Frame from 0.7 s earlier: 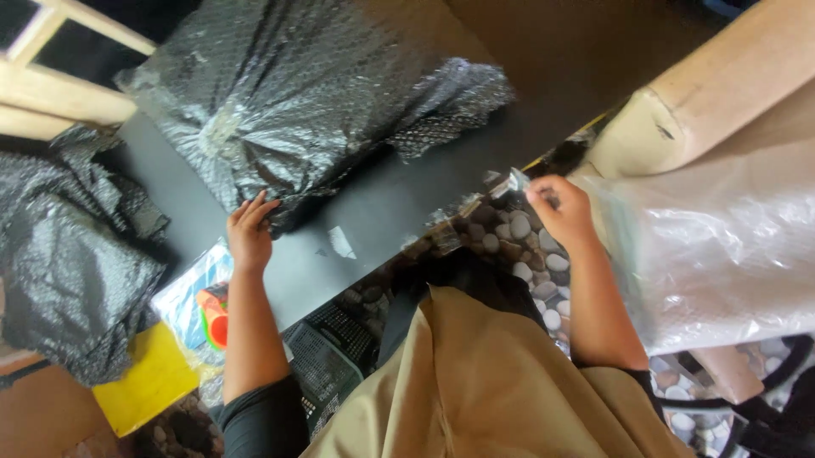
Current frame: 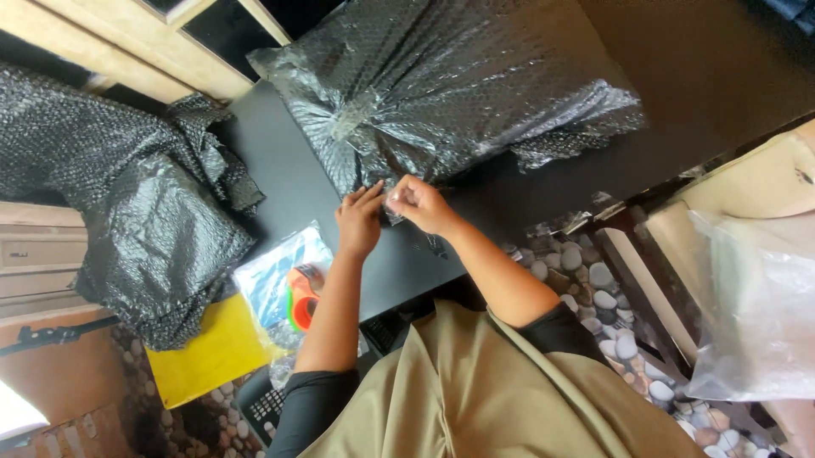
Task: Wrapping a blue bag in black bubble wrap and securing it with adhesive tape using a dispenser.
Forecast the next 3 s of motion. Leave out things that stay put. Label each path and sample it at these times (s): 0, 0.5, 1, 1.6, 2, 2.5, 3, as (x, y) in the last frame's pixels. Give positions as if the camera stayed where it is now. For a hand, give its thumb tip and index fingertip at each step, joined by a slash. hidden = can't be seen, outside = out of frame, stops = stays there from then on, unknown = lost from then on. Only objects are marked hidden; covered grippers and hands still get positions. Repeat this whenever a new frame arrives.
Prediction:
left hand: (374, 207)/(388, 197) (373, 210)/(381, 191) (384, 219)/(389, 219) (389, 213)/(388, 203) stops
right hand: (389, 204)/(396, 196) (389, 205)/(401, 197) (405, 204)/(413, 198) (392, 206)/(399, 200) (391, 207)/(399, 199) (402, 208)/(414, 203) (401, 206)/(415, 204)

